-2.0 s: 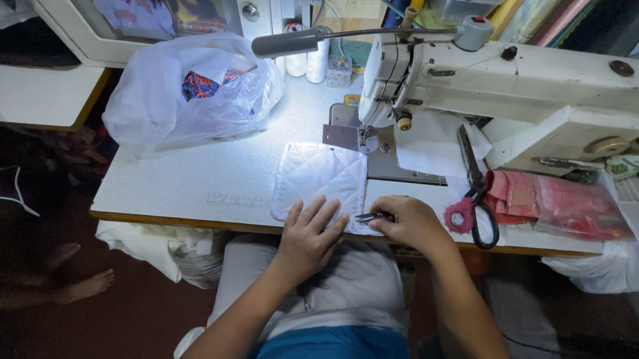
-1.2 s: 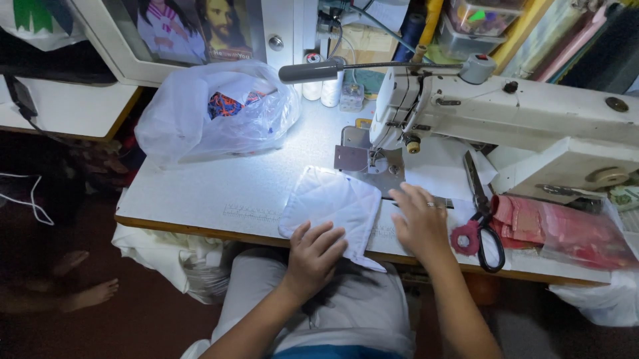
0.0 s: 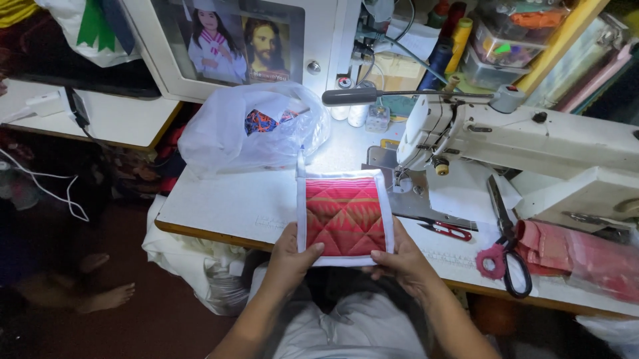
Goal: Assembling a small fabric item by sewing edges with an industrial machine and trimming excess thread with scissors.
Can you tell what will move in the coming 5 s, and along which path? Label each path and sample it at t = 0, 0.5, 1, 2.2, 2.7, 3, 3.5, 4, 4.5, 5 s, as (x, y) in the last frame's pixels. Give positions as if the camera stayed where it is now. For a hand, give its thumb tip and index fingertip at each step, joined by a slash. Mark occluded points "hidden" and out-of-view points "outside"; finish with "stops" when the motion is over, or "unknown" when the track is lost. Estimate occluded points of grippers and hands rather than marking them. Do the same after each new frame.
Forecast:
quilted red and white potholder: (344, 217) (331, 222) (295, 214) hidden hidden hidden hidden hidden hidden hidden
blue power plug with cord: (366, 33) (366, 33) (366, 33) (384, 49) (382, 52) (390, 46) (347, 122) stops
left hand: (323, 245)/(318, 227) (299, 238)/(297, 220) (273, 222)/(269, 207) unknown
right hand: (371, 249)/(377, 215) (361, 215)/(356, 203) (343, 198)/(341, 188) (412, 58)/(413, 48) (423, 71)/(421, 58) (431, 59)/(439, 53) (326, 170)/(322, 139) (286, 115)/(289, 74) (388, 121)/(393, 105) (389, 117)/(391, 120)

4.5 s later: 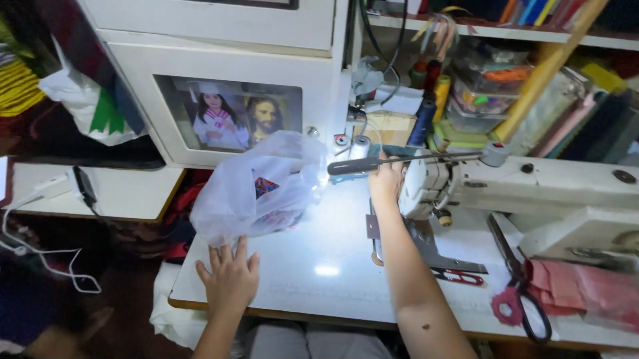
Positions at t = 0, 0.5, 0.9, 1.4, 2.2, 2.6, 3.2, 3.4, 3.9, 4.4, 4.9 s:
white thread spool with red label: (340, 151) (340, 151) (340, 151) (340, 151) (342, 152) (341, 165) (359, 243) (369, 256) (361, 271) stops
small metal bobbin: hidden hidden hidden (325, 215) (325, 221) (325, 221) (325, 221) (325, 221) (325, 221) (321, 233) (315, 247)
left hand: (258, 256)/(242, 236) (255, 250)/(241, 237) (255, 255)/(241, 240) (250, 255)/(236, 238) (254, 254)/(239, 235) (252, 251)/(237, 240) (358, 272)/(350, 254) (357, 266)/(356, 263) (339, 239)/(338, 245) (352, 210)/(349, 212) (327, 228)/(327, 225)
right hand: (379, 169)/(381, 153) (380, 164)/(381, 167) (370, 186)/(366, 180) (329, 216)/(324, 214) (335, 152)/(346, 143) (340, 170)/(350, 161) (359, 239)/(374, 226) (366, 258)/(382, 237) (359, 274)/(361, 249) (365, 223)/(359, 229) (358, 227)/(351, 230)

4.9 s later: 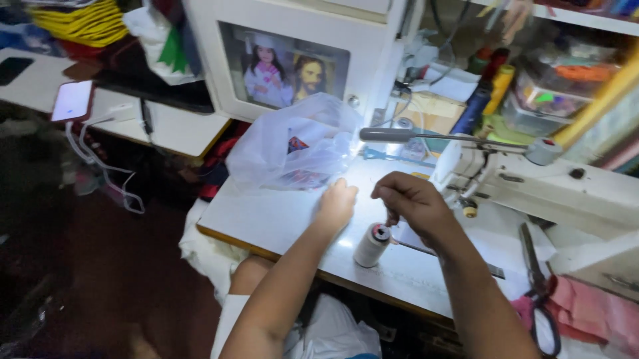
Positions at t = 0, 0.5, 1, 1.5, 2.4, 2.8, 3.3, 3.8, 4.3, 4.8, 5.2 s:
small metal bobbin: (337, 209) (327, 221) (334, 265) (335, 270) (344, 270) (360, 278) (372, 276) (346, 231) (327, 217) (330, 219) (334, 219)
left hand: (351, 199)/(352, 197) (332, 225)/(330, 218) (338, 283)/(337, 258) (342, 287)/(338, 261) (339, 280)/(344, 265) (356, 291)/(359, 275) (364, 289)/(367, 272) (343, 237)/(344, 227) (327, 221)/(324, 216) (330, 224)/(328, 218) (332, 224)/(331, 219)
right hand: (381, 192)/(374, 193) (443, 196)/(431, 191) (355, 277)/(365, 281) (357, 271)/(362, 278) (349, 281)/(351, 283) (361, 271)/(359, 273) (373, 268)/(367, 268) (388, 254)/(384, 246) (429, 214)/(429, 213) (441, 218)/(446, 218) (435, 219)/(438, 223)

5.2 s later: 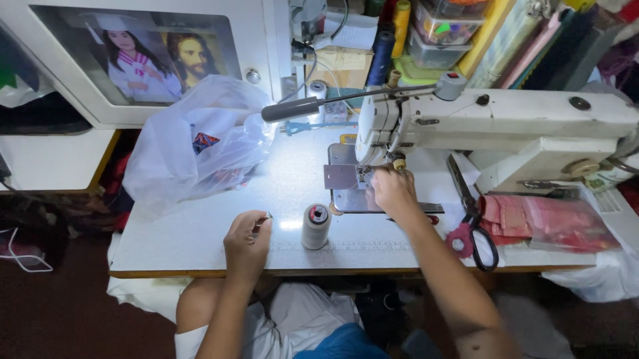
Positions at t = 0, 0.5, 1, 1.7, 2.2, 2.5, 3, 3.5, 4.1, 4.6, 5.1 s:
right hand: (372, 180)/(376, 182) (377, 170)/(381, 177) (382, 174)/(385, 175) (387, 187)/(389, 193) (356, 195)/(359, 187) (393, 187)/(400, 186) (372, 185)/(373, 185) (376, 191)/(369, 187) (375, 190)/(376, 190) (385, 180)/(393, 173) (330, 177)/(325, 162)

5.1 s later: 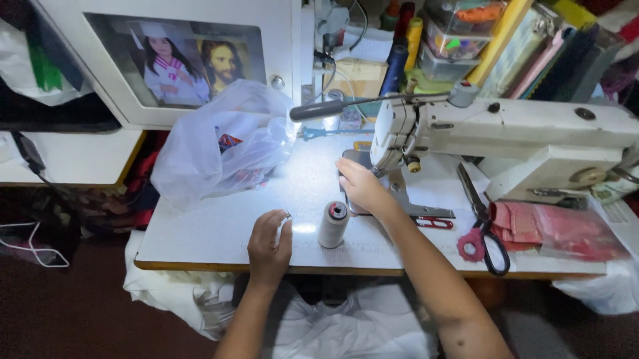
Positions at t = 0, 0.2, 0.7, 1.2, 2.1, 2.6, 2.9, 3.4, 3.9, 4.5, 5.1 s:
white thread spool with red label: (333, 224) (333, 224) (333, 224) (333, 224) (333, 224) (333, 224) (333, 224) (333, 224) (333, 224) (331, 224) (372, 221)
small metal bobbin: (288, 215) (290, 219) (290, 216) (290, 219) (290, 218) (290, 214) (290, 213) (291, 216) (287, 218) (297, 252) (319, 228)
white paper sheet: (434, 182) (434, 182) (434, 182) (434, 182) (434, 182) (433, 181) (437, 177) (445, 173) (459, 182) stops
left hand: (288, 221)/(287, 216) (289, 225)/(288, 217) (288, 223)/(287, 215) (289, 223)/(287, 215) (289, 219)/(289, 215) (289, 217)/(289, 214) (288, 217)/(288, 215) (289, 222)/(289, 216) (288, 221)/(286, 216) (293, 257)/(288, 247) (315, 233)/(309, 225)
right hand: (342, 176)/(338, 163) (322, 157)/(329, 141) (351, 209)/(337, 197) (383, 267)/(376, 260) (250, 132)/(229, 118) (428, 186)/(421, 176) (447, 187)/(437, 179) (444, 198)/(439, 194) (427, 205)/(427, 190) (330, 234)/(321, 202) (370, 228)/(369, 197)

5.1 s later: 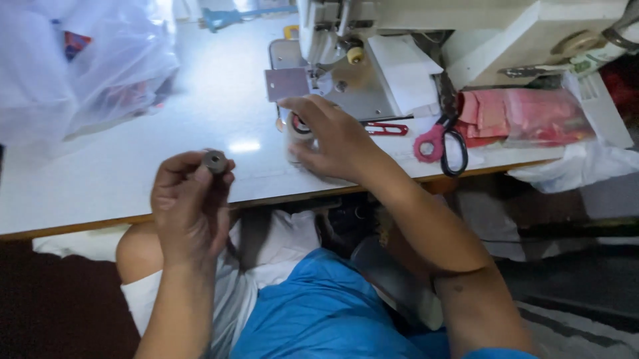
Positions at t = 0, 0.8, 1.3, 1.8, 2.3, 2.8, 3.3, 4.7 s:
small metal bobbin: (214, 162) (228, 139) (228, 137) (232, 139) (230, 138) (231, 139) (227, 146) hidden
white thread cone with dark core: hidden hidden hidden (404, 253) (392, 96) (386, 80) stops
left hand: (208, 171)/(198, 160) (225, 144)/(217, 134) (226, 142)/(216, 129) (230, 146)/(223, 133) (228, 146)/(221, 134) (227, 143)/(221, 137) (224, 148)/(216, 140) (356, 194)/(353, 187)
right hand: (294, 148)/(283, 106) (380, 232)/(375, 233) (371, 269)/(364, 262) (415, 258)/(402, 238) (406, 89)/(403, 64) (342, 144)/(339, 92) (287, 163)/(275, 115) (395, 168)/(388, 165)

